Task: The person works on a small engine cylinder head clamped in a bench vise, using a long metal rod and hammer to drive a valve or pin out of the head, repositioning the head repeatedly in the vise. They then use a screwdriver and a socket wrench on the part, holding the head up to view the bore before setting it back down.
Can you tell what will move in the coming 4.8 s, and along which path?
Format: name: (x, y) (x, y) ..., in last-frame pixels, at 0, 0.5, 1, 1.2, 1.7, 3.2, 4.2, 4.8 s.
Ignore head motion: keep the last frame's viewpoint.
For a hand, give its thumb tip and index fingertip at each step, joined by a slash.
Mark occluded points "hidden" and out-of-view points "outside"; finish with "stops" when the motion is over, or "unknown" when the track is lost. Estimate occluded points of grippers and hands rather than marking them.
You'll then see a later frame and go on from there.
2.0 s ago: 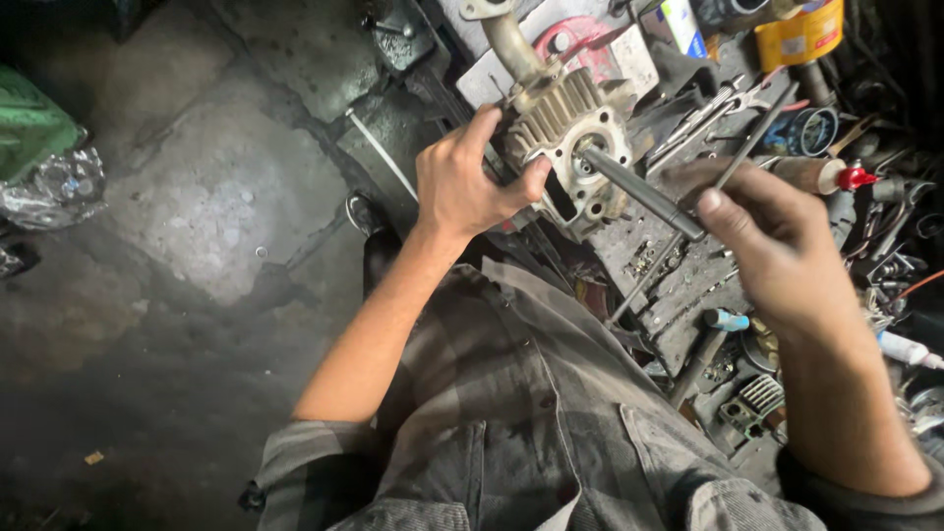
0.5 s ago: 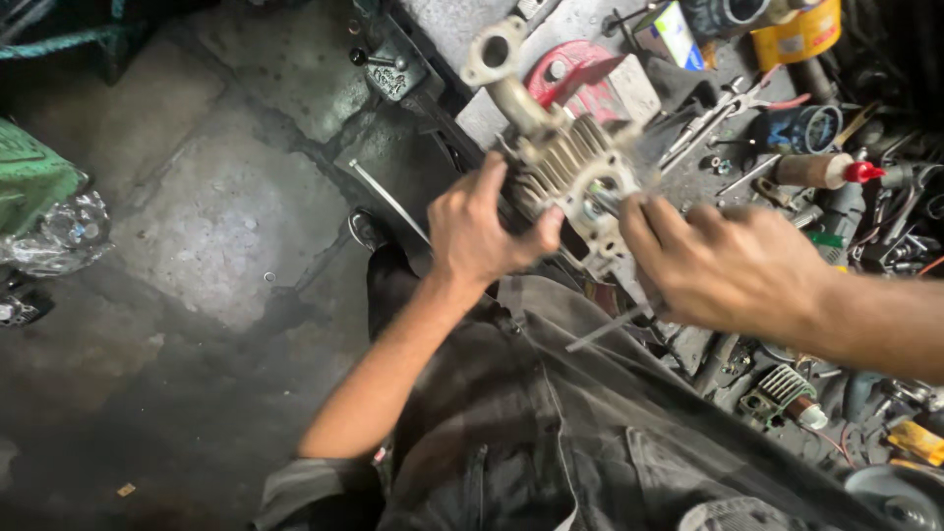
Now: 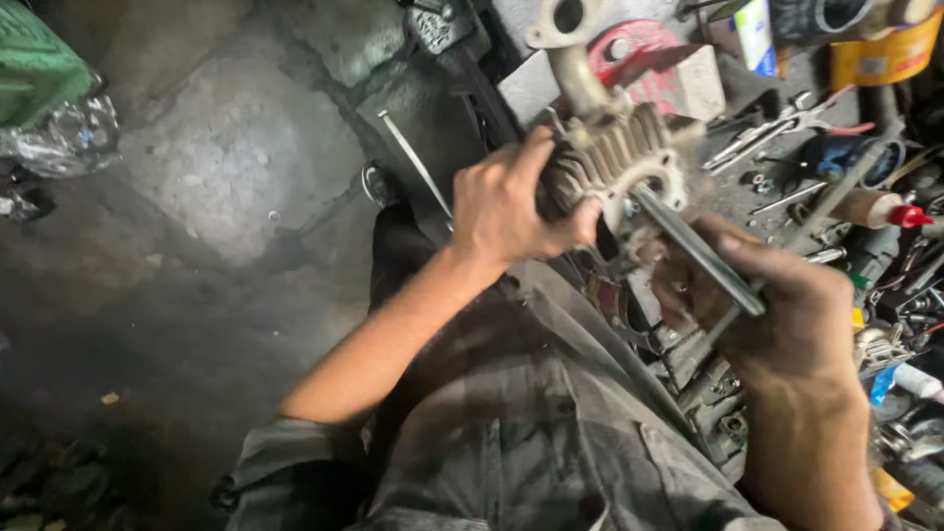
metal T-handle tool: (702, 254) (706, 255) (683, 255) (703, 261) (665, 216) (707, 266) (666, 220) (704, 254)
left hand: (598, 204)/(551, 132) (589, 186)/(537, 108) (605, 217)/(558, 143) (599, 210)/(548, 138) (591, 196)/(541, 118) (605, 217)/(555, 143) (602, 205)/(552, 133) (594, 197)/(551, 122)
right hand: (741, 246)/(665, 227) (814, 294)/(915, 207) (694, 315)/(694, 253) (717, 283)/(690, 237) (728, 261)/(709, 197) (683, 238)/(671, 231) (690, 299)/(699, 206) (861, 302)/(850, 198)

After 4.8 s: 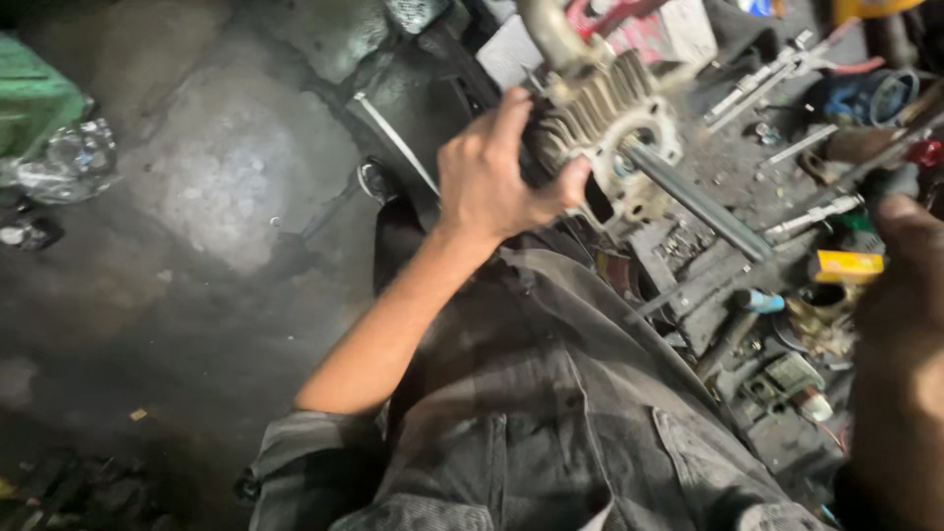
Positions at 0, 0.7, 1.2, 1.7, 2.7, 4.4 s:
metal T-handle tool: (701, 204) (701, 214) (689, 189) (671, 180) (851, 360) hidden
left hand: (582, 159)/(530, 85) (598, 173)/(540, 98) (580, 147)/(527, 81) (596, 170)/(534, 91) (551, 149)/(511, 74) (572, 217)/(571, 177)
right hand: (873, 234)/(854, 125) (660, 253)/(672, 184) (746, 195)/(728, 135) (703, 252)/(711, 158) (853, 328)/(791, 339) unknown

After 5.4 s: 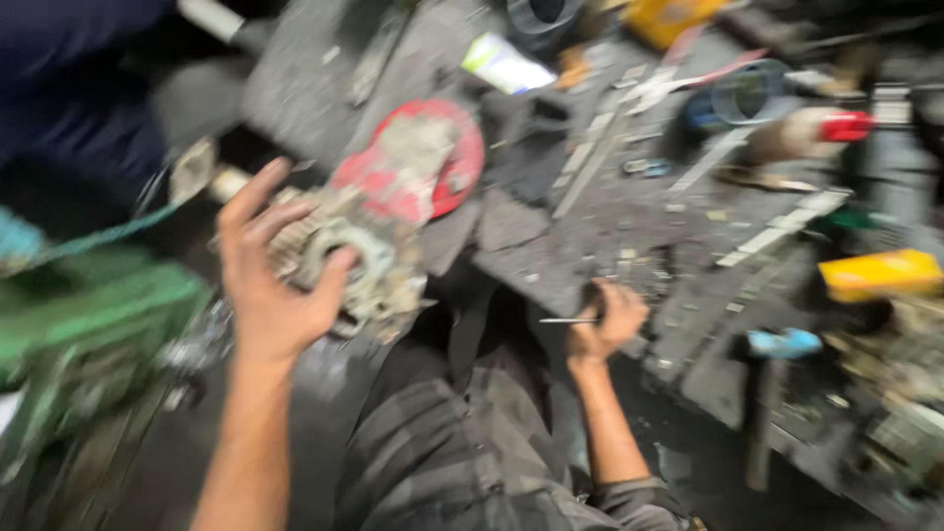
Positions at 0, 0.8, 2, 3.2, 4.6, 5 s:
metal T-handle tool: (590, 317) (480, 352) (440, 434) hidden (476, 368) (468, 388)
dark gray rag: (528, 162) (528, 162) (532, 294) (437, 387) (503, 335) (494, 351)
left hand: (335, 248)/(300, 217) (507, 388)/(459, 300) (437, 447)/(436, 427) (433, 377)/(442, 367) (468, 352)/(469, 351) (454, 382)/(445, 370)
right hand: (596, 295)/(600, 281) (525, 379)/(520, 338) (567, 339)/(561, 314) (446, 445)/(458, 428) (496, 376)/(500, 361) (485, 397)/(490, 379)

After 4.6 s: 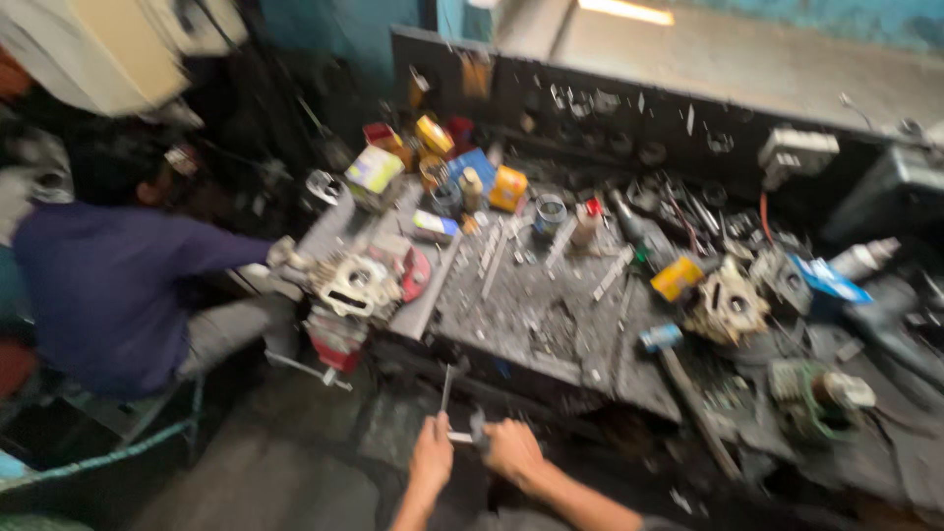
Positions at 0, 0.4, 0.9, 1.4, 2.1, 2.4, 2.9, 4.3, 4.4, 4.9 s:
metal T-handle tool: (459, 437) (454, 445) (451, 441) (467, 444) (450, 470) (453, 464) (436, 483) outside outside (397, 523)
dark gray rag: (481, 432) (476, 444) (507, 514) (485, 441) (634, 308) (617, 314) stops
left hand: (446, 401)/(449, 415) (439, 416)/(431, 416) (444, 428)/(444, 415) (465, 428)/(454, 438) (437, 469)/(438, 492) (440, 445)/(426, 465) (419, 458)/(407, 479) outside outside (377, 493)/(373, 516)
right hand: (480, 450)/(480, 439) (473, 466)/(475, 454) (456, 480)/(466, 493) (485, 462)/(486, 443) (624, 326)/(665, 300) (485, 436)/(492, 464) (466, 494)/(467, 482) outside outside outside/(435, 517)

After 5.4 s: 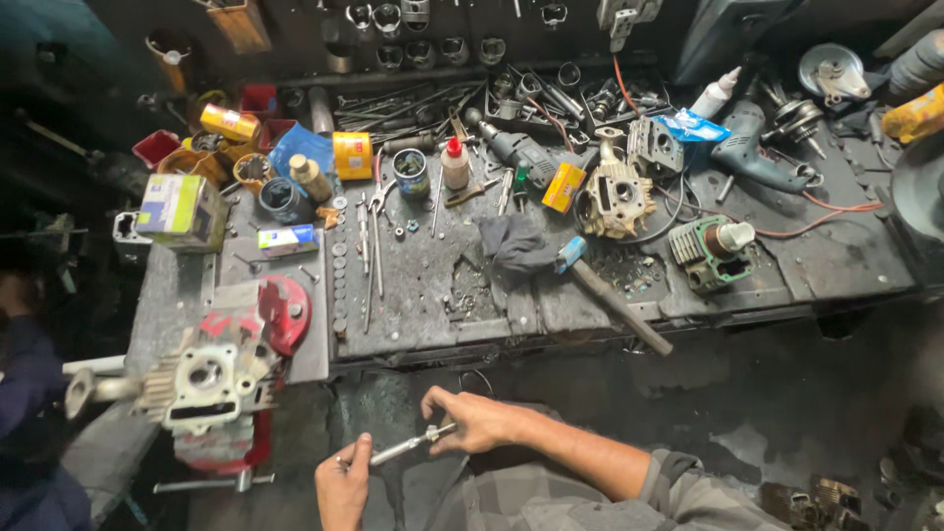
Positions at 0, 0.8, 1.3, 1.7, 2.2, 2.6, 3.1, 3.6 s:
metal T-handle tool: (395, 450) (392, 365) (386, 363) (361, 316) (396, 346) (394, 342) (404, 351) (408, 361)
small blue cutter head: (411, 226) (411, 226) (411, 226) (409, 225) (412, 247) (417, 260) (424, 316) (424, 338)
left hand: (365, 436)/(370, 449) (365, 352)/(367, 367) (351, 355)/(375, 370) (351, 332)/(375, 321) (397, 348)/(404, 344) (400, 340)/(395, 340) (404, 353)/(402, 355) (398, 375)/(412, 378)
right hand: (440, 454)/(430, 418) (497, 147)/(506, 136) (460, 159)/(465, 155) (415, 233)/(407, 218) (421, 249)/(420, 244) (424, 268)/(413, 257) (431, 318)/(417, 305) (430, 339)/(426, 334)

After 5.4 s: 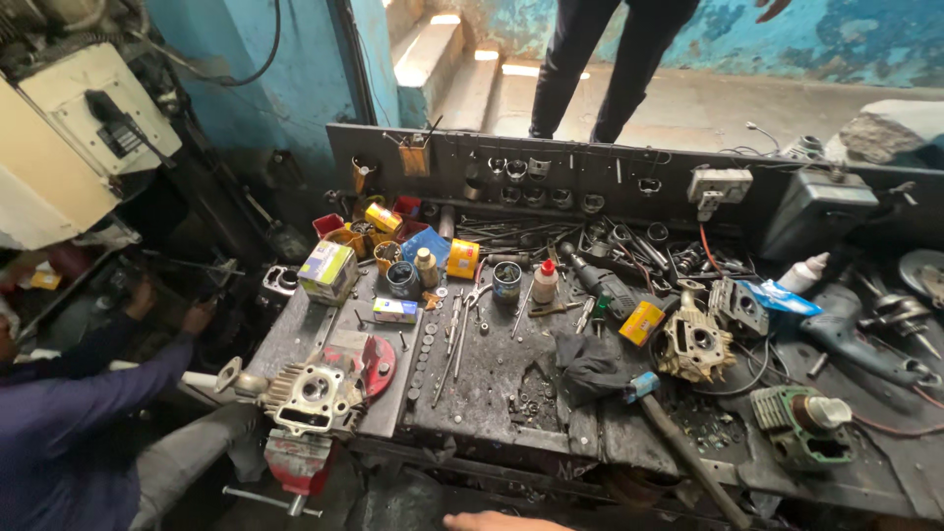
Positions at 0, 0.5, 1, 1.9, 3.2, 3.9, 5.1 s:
metal T-handle tool: hidden hidden outside (439, 485) (360, 383) (304, 382) (312, 376)
small blue cutter head: hidden hidden outside (436, 445) (326, 384) (287, 378) (281, 378)
right hand: (446, 508)/outside outside outside outside/(441, 476) (378, 392)/(349, 380) (353, 382)/(323, 369) (339, 323)/(323, 294)

